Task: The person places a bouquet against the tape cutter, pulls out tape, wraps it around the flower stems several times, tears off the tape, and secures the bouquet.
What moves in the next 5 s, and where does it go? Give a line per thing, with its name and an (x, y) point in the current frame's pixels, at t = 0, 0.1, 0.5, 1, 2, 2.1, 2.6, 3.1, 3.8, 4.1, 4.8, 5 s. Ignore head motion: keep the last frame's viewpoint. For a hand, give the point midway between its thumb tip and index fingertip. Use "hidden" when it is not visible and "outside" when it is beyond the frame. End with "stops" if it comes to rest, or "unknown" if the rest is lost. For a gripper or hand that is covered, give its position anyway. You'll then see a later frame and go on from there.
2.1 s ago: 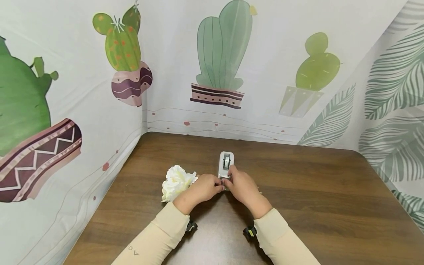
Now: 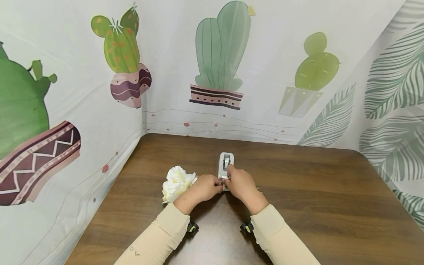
bouquet of white and pink artificial flowers: (182, 184) (182, 184) (182, 184) (182, 184) (179, 181) (179, 180) (179, 175) (198, 146) (204, 131) (203, 130) (203, 126) (203, 125)
left hand: (217, 189) (217, 189) (217, 189) (217, 191) (218, 189) (218, 188) (217, 179) (219, 163) (220, 159) stops
right hand: (221, 177) (222, 177) (222, 178) (222, 178) (225, 180) (224, 184) (227, 188) (229, 173) (224, 169) stops

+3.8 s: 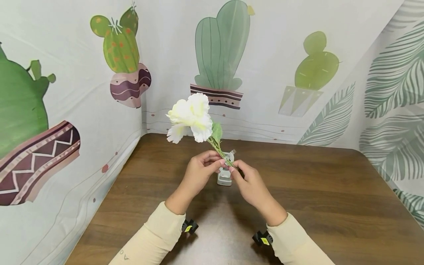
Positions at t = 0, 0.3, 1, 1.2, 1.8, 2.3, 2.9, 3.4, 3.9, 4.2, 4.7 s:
bouquet of white and pink artificial flowers: (203, 131) (203, 129) (203, 126) (203, 125) (201, 123) (199, 126) (198, 124) stops

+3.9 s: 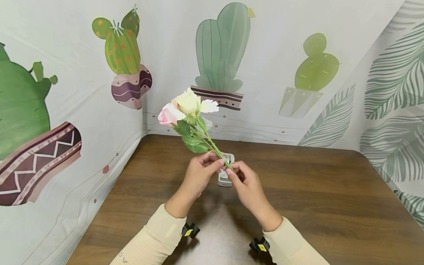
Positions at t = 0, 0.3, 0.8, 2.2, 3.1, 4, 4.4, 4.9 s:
bouquet of white and pink artificial flowers: (197, 125) (196, 125) (196, 124) (197, 127) (199, 129) (195, 135) (192, 135) (190, 136)

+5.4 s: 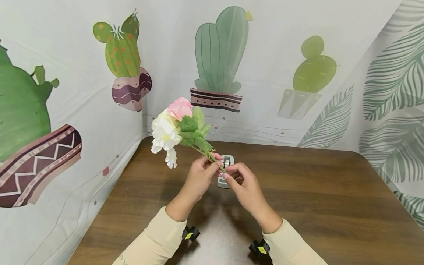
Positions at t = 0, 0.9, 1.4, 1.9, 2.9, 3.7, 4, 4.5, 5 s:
bouquet of white and pink artificial flowers: (190, 136) (239, 151) (241, 151) (256, 147) (264, 143) (259, 151) (256, 155) (249, 160) (245, 162)
left hand: (218, 161) (226, 181) (228, 184) (234, 186) (236, 196) (232, 204) (231, 207) (229, 209) (228, 212)
right hand: (219, 173) (224, 168) (228, 166) (240, 157) (253, 150) (247, 159) (246, 164) (243, 167) (240, 171)

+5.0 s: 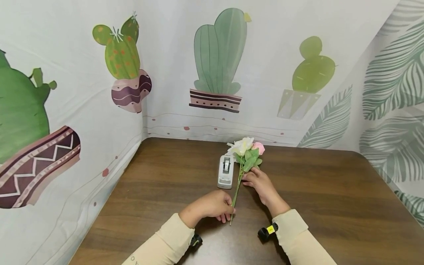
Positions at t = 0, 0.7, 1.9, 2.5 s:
left hand: (228, 213) (227, 213) (228, 213) (226, 203)

